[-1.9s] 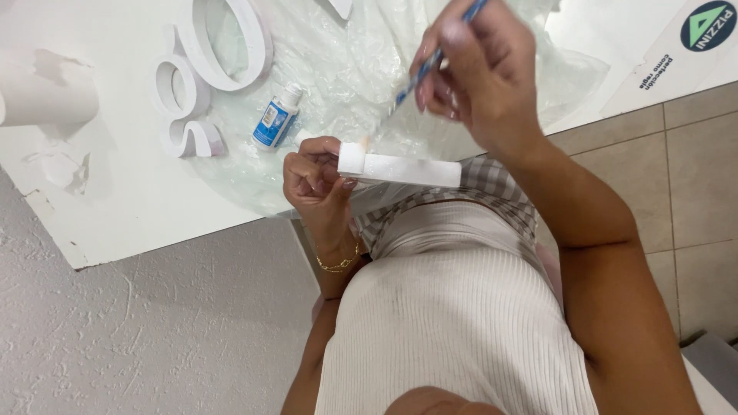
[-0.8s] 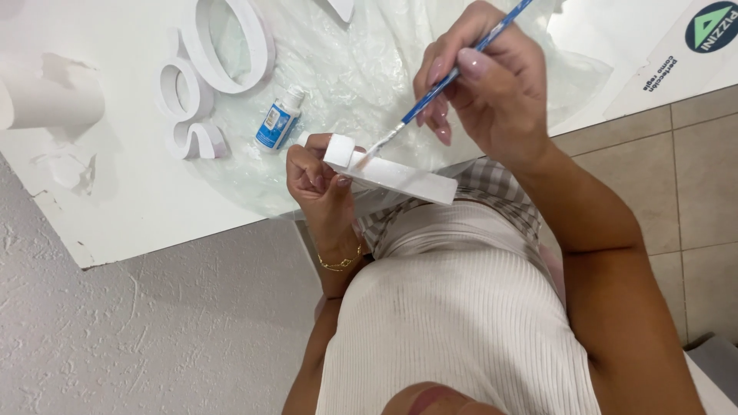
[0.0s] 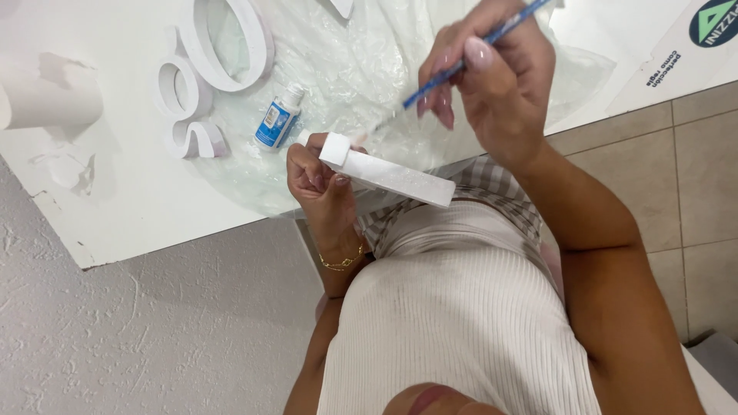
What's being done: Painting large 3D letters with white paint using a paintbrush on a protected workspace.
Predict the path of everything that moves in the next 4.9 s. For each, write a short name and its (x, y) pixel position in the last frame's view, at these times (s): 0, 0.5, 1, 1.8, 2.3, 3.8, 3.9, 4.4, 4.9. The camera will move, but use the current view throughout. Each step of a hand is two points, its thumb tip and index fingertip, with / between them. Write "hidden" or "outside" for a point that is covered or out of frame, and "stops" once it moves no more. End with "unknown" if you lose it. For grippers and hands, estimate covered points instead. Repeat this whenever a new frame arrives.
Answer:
blue paintbrush: (452, 71) (458, 58) outside (465, 92) (440, 105) (427, 177) (441, 179) (433, 198) (423, 146)
white 3D letter T: (383, 173) (388, 166) (402, 122) (403, 101) stops
white paint bottle with blue label: (278, 118) (278, 118) (278, 118) (280, 122) (306, 167) (301, 161) stops
left hand: (343, 171)/(318, 177) (346, 168)/(318, 178) (365, 130)/(331, 147) (294, 123)/(255, 109) (316, 178)/(287, 155) (292, 158)/(279, 166) (292, 156)/(278, 165) (296, 158)/(277, 165) (297, 160)/(276, 169)
right hand: (462, 44)/(443, 64) (475, 25)/(453, 52) outside (478, 87)/(462, 87) (434, 100)/(419, 104) (426, 182)/(426, 160) (432, 187)/(426, 163) (404, 196)/(409, 185) (412, 145)/(406, 141)

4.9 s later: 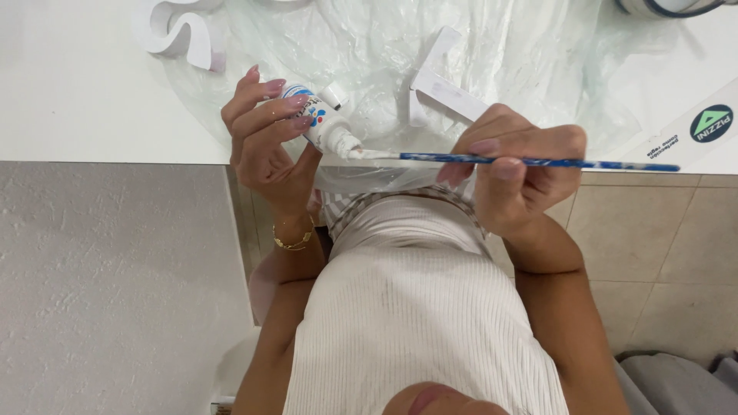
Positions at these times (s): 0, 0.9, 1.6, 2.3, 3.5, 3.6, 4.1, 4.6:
blue paintbrush: (517, 161) (668, 70) outside outside outside outside outside outside
white 3D letter T: (443, 92) (443, 92) (448, 103) (467, 102) (462, 94) (460, 93) (452, 89) (449, 87)
white paint bottle with blue label: (316, 119) (278, 87) stops
left hand: (326, 119)/(303, 123) (446, 158)/(459, 147) (441, 139)/(443, 156) (458, 154)/(462, 153) (455, 147)/(457, 144) (451, 144)/(457, 143) (445, 139)/(447, 138) (443, 139)/(444, 136)
right hand: (510, 158)/(493, 149) (694, 68)/(669, 64) outside outside outside outside outside (404, 10)/(423, 9)

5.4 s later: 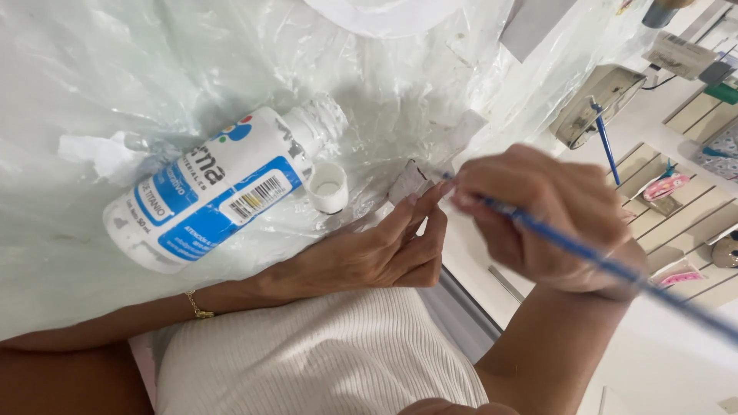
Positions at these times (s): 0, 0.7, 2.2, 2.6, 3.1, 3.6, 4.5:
blue paintbrush: (559, 240) (575, 225) (575, 67) (558, 77) (577, 77) (582, 77) (552, 60)
right hand: (462, 189)/(469, 185) (505, 184)/(508, 183) (520, 54)/(534, 87) (521, 51)/(532, 87) (546, 58)/(544, 81) (554, 45)/(563, 80) (554, 13)/(556, 78)

